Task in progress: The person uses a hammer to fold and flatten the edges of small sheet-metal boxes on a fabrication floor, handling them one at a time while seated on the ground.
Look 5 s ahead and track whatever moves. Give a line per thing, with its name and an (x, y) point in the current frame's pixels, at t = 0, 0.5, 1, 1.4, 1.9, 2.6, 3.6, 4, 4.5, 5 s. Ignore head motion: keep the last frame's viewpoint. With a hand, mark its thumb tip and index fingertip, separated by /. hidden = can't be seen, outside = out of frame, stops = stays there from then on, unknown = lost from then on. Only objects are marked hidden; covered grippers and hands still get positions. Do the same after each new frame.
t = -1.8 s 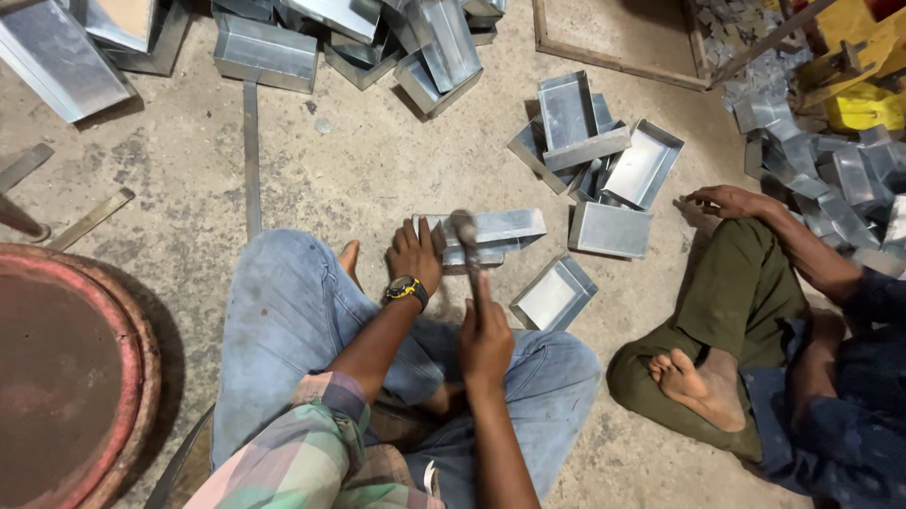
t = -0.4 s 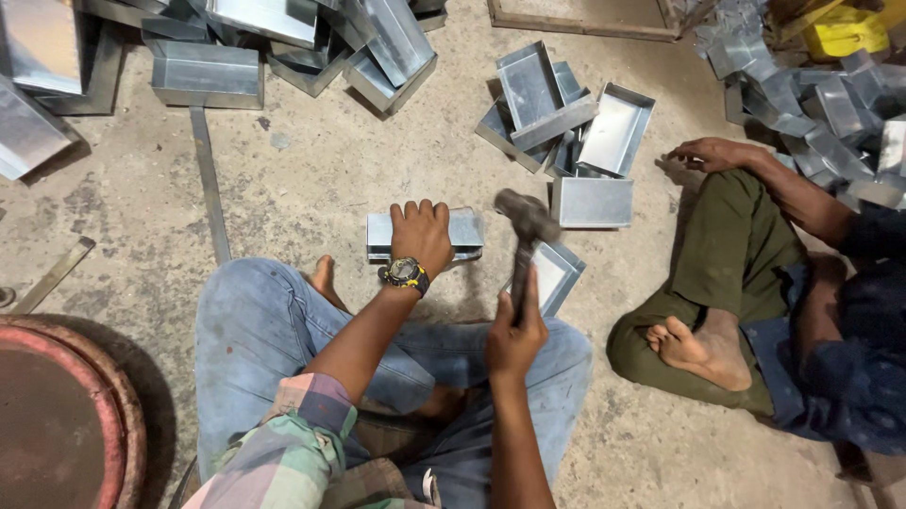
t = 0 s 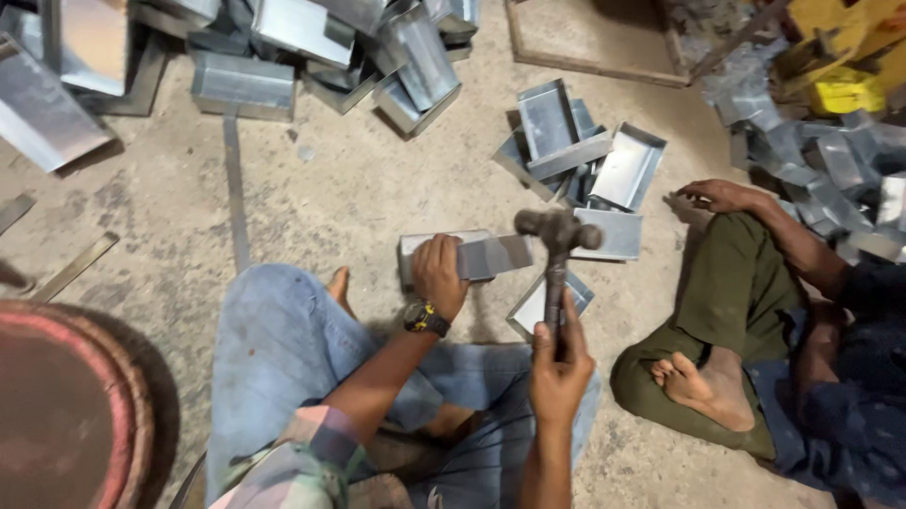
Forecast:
ball-peen hammer: (556, 269) (509, 259) (521, 275) (526, 277) (566, 304) (554, 302) (618, 324) (628, 326) (572, 300) (608, 282)
sheet-metal box: (478, 257) (474, 245) (441, 251) (446, 249) (457, 145) hidden hidden hidden hidden hidden
sheet-metal box: (546, 304) (546, 304) (546, 304) (546, 304) (546, 304) (546, 304) (559, 304) (545, 243) (443, 250) (461, 229)
left hand: (462, 265)/(456, 243) (455, 260)/(448, 235) (462, 248)/(462, 234) (464, 252)/(465, 232) (385, 43)/(399, 46) (425, 223)/(404, 227) (526, 338)/(535, 330) (526, 296)/(527, 292) (487, 246)/(458, 211) (472, 231)/(457, 192)
right hand: (539, 322)/(566, 291) (509, 309)/(523, 272) (513, 319)/(536, 291) (514, 319)/(534, 295) (550, 324)/(575, 305) (539, 327)/(556, 308) (584, 346)/(610, 338) (591, 347)/(614, 338) (548, 334)/(573, 314) (571, 325)/(614, 304)

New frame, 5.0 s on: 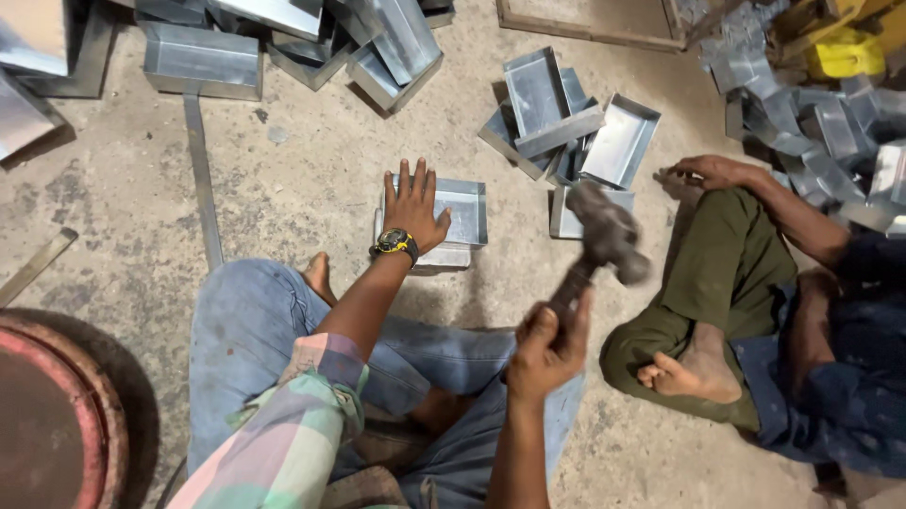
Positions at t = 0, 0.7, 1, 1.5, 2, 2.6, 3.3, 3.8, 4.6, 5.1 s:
ball-peen hammer: (583, 271) (519, 251) (505, 273) (525, 265) (496, 268) (537, 265) (516, 272) (692, 334) (530, 273) (520, 281)
sheet-metal box: (435, 212) (422, 248) (425, 243) (438, 224) (426, 212) (417, 242) (424, 241) (424, 237) (422, 236) (461, 240)
left hand: (446, 215)/(428, 173) (432, 262)/(417, 205) (436, 225)/(424, 211) (447, 251)/(433, 193) (439, 236)/(414, 204) (428, 270)/(406, 234) (426, 207)/(425, 214) (432, 247)/(437, 228) (430, 253)/(430, 224) (410, 263)/(398, 235)
right hand: (546, 316)/(589, 294) (507, 287)/(525, 261) (502, 299)/(514, 278) (517, 302)/(531, 277) (496, 307)/(506, 283) (515, 311)/(540, 287) (506, 307)/(528, 282) (632, 304)/(608, 296) (513, 312)/(540, 281) (493, 309)/(512, 282)

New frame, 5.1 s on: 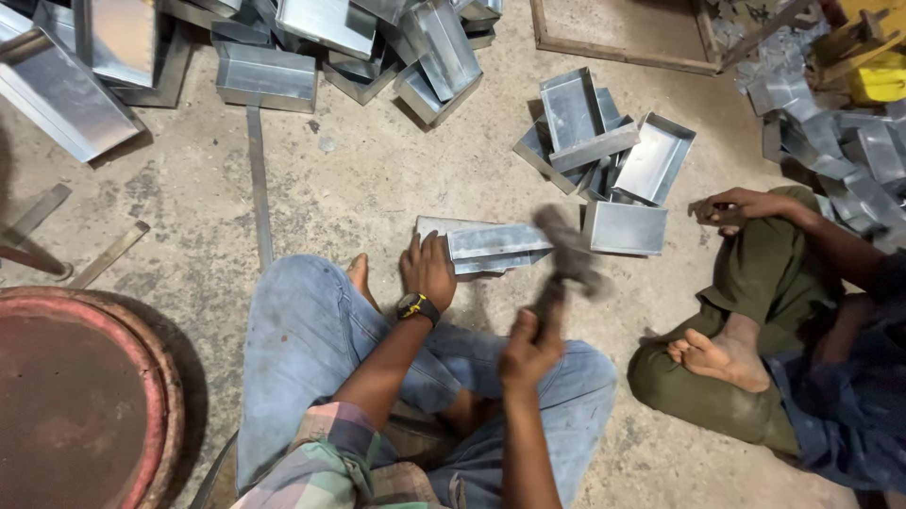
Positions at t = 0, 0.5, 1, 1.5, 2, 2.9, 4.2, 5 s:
ball-peen hammer: (558, 280) (493, 271) (591, 249) (540, 267) (582, 277) (593, 268) (597, 242) (543, 270)
sheet-metal box: (497, 246) (499, 243) (481, 239) (478, 242) (461, 241) (460, 238) (458, 241) (465, 230)
left hand: (448, 265)/(438, 237) (449, 262)/(437, 233) (477, 223)/(479, 214) (467, 233)/(474, 220) (450, 236)/(454, 222) (462, 229)/(467, 219) (470, 235)/(473, 223) (471, 239)/(479, 217)
right hand: (530, 306)/(550, 280) (488, 308)/(507, 273) (567, 298)/(599, 263) (533, 303)/(552, 272) (571, 316)/(596, 290) (578, 314)/(607, 284) (582, 294)/(610, 261) (536, 304)/(555, 275)

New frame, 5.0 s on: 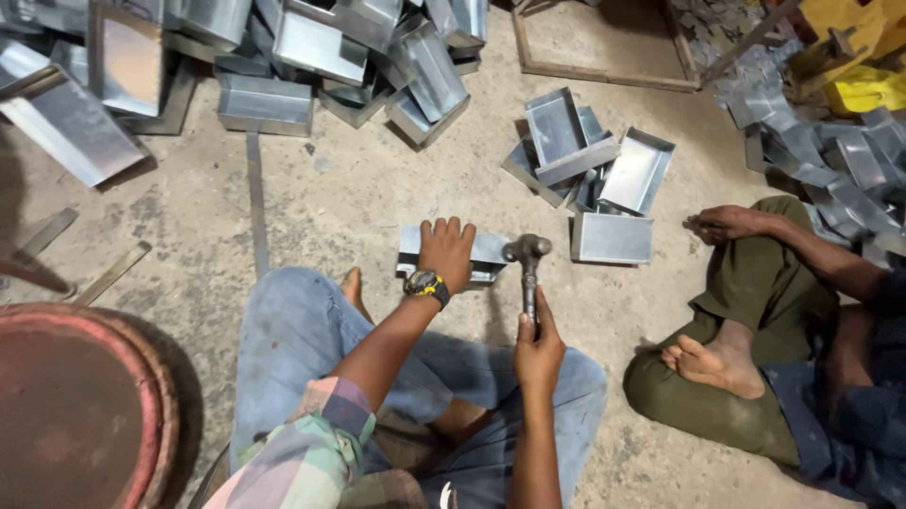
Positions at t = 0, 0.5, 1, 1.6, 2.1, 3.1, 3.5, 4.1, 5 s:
ball-peen hammer: (529, 283) (545, 303) (532, 308) (513, 313) (488, 280) (514, 304) (536, 285) (532, 284) (520, 276)
sheet-metal box: (453, 249) (465, 289) hidden hidden hidden hidden hidden hidden hidden
sheet-metal box: (613, 238) (613, 238) (613, 238) (613, 238) (608, 225) (468, 265) (460, 244) (464, 234) (462, 266)
left hand: (460, 257)/(466, 235) (460, 271)/(448, 279) (423, 75)/(380, 68) (537, 255)/(536, 235) (589, 236)/(553, 220) (413, 275)/(410, 275) (463, 245)/(441, 205) (463, 241)/(448, 197) (461, 275)/(449, 230)
right hand: (525, 316)/(541, 287) (538, 325)/(552, 308) (527, 330)/(540, 311) (509, 335)/(518, 316) (496, 352)/(500, 345) (509, 328)/(519, 308) (533, 310)/(546, 288) (523, 308)/(541, 283) (514, 299)/(528, 275)

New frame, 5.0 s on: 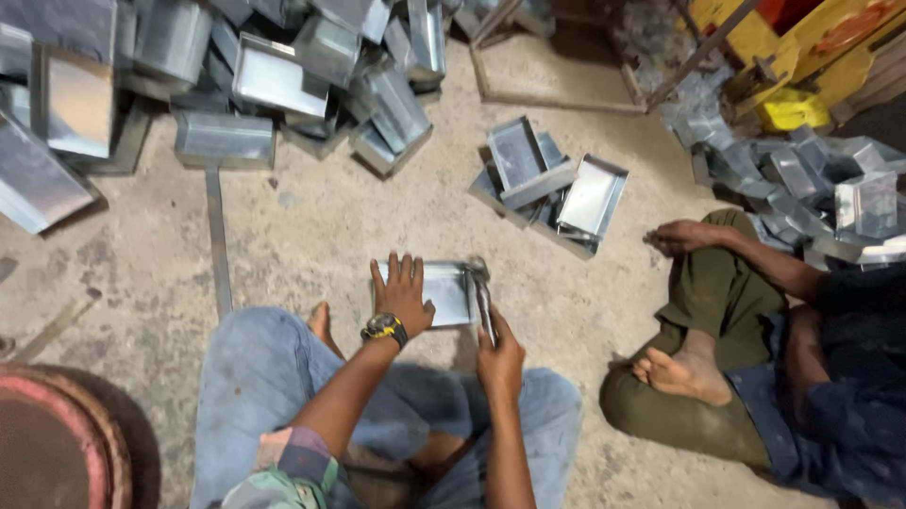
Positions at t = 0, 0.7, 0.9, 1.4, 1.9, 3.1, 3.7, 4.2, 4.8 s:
ball-peen hammer: (484, 301) (522, 313) (508, 298) (483, 306) (471, 289) (638, 340) (538, 310) (493, 309) (465, 304)
sheet-metal box: (426, 294) (421, 264) (423, 257) (416, 273) (414, 291) (421, 277) (419, 281) (424, 282) (434, 283)
left hand: (426, 303)/(413, 258) (438, 283)/(421, 232) (439, 278)/(427, 249) (436, 288)/(422, 259) (432, 316)/(424, 279) (429, 288)/(424, 265) (420, 283)/(421, 266) (427, 289)/(424, 266) (404, 304)/(391, 282)
right hand: (480, 326)/(492, 300) (508, 358)/(531, 329) (496, 336)/(515, 308) (483, 339)/(496, 310) (476, 323)/(486, 297) (572, 351)/(585, 311) (520, 338)/(510, 335) (504, 333)/(493, 347) (466, 329)/(465, 339)

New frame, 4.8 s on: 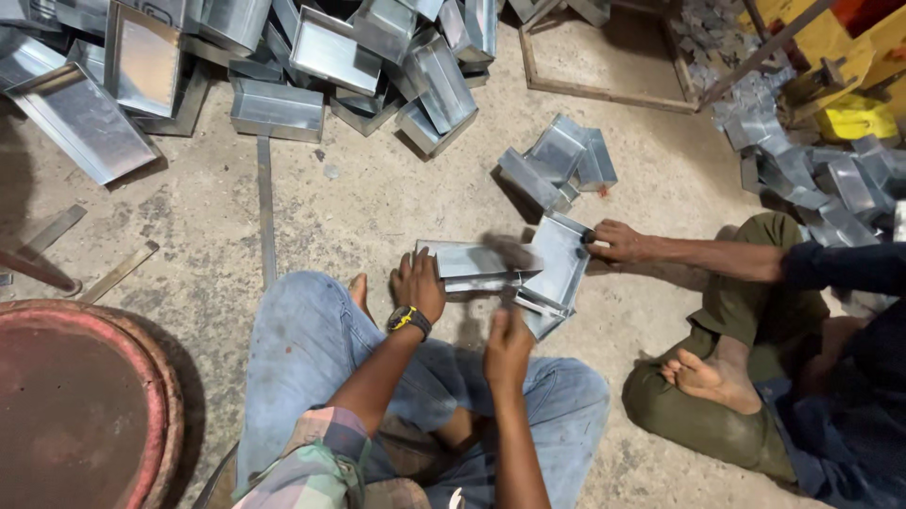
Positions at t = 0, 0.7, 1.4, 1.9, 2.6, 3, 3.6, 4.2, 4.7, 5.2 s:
ball-peen hammer: (510, 286) (545, 308) (560, 291) (537, 280) (651, 313) (631, 292) (528, 288) (546, 286) (757, 336) (667, 265)
sheet-metal box: (477, 263) (492, 258) (469, 267) (472, 264) (464, 243) (454, 258) (455, 259) (472, 251) stops
left hand: (444, 281)/(433, 257) (443, 275)/(432, 245) (447, 251)/(447, 233) (460, 239)/(461, 233) (445, 247)/(451, 233) (450, 254)/(455, 244) (454, 257)/(455, 236) (430, 245)/(428, 224) (464, 229)/(465, 224) (462, 230)/(466, 223)
right hand: (509, 310)/(506, 320) (512, 318)/(505, 316) (555, 337)/(550, 331) (540, 318)/(548, 299) (611, 354)/(630, 329) (586, 304)/(581, 297) (521, 318)/(529, 303) (542, 326)/(546, 308) (658, 324)/(654, 286) (627, 303)/(621, 287)

